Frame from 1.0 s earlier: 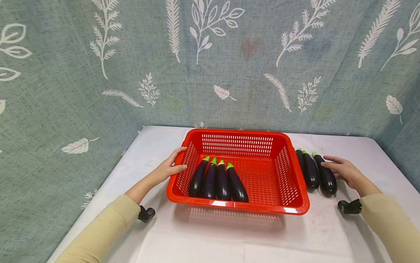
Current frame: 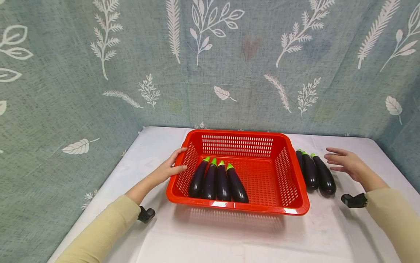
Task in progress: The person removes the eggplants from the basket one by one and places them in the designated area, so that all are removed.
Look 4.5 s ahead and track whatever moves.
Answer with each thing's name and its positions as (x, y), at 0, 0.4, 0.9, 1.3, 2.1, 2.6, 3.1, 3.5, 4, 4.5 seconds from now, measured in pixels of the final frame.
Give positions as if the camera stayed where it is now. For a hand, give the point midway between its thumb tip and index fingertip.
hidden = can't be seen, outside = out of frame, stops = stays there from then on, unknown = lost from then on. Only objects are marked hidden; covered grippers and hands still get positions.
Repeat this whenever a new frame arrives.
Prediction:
right hand: (317, 152) (314, 141) (296, 129) (272, 127) (234, 143) (226, 152) (223, 161) (223, 166) (223, 172) (223, 173)

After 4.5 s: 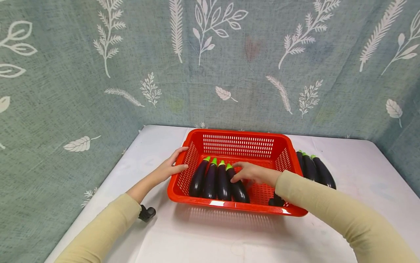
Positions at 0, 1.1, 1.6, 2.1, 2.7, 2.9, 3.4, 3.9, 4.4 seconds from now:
dark purple eggplant: (238, 185) (239, 170) (245, 161) (261, 154) (287, 150) (297, 150) (318, 152) (332, 155) (340, 162)
right hand: (224, 174) (227, 155) (235, 145) (252, 138) (279, 133) (289, 134) (311, 134) (325, 138) (333, 145)

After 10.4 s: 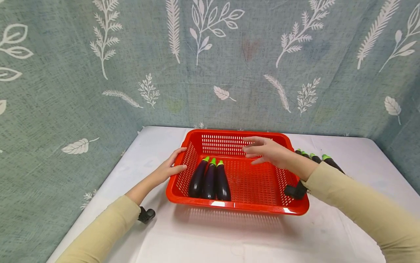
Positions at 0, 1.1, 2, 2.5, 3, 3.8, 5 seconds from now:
dark purple eggplant: (222, 183) (222, 183) (222, 182) (222, 182) (223, 181) (222, 172) (231, 153)
right hand: (236, 145) (219, 156) (213, 169) (212, 173) (212, 171) (214, 160) (225, 143)

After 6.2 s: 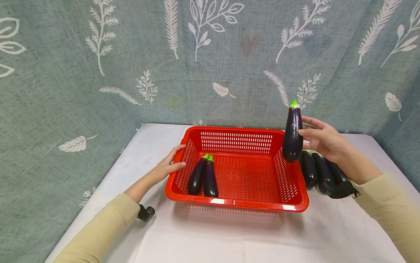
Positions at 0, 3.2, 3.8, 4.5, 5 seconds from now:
dark purple eggplant: (293, 133) hidden (350, 202) (333, 218) (324, 223)

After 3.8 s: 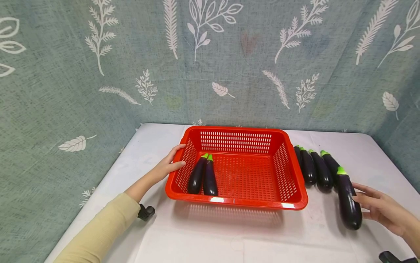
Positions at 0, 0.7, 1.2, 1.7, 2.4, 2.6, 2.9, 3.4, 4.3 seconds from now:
dark purple eggplant: (348, 200) (331, 216) (323, 221) (321, 223) (315, 224) stops
right hand: (340, 188) (322, 203) (315, 207) (312, 208) (320, 202) (320, 198) (320, 187) (316, 169) (287, 134)

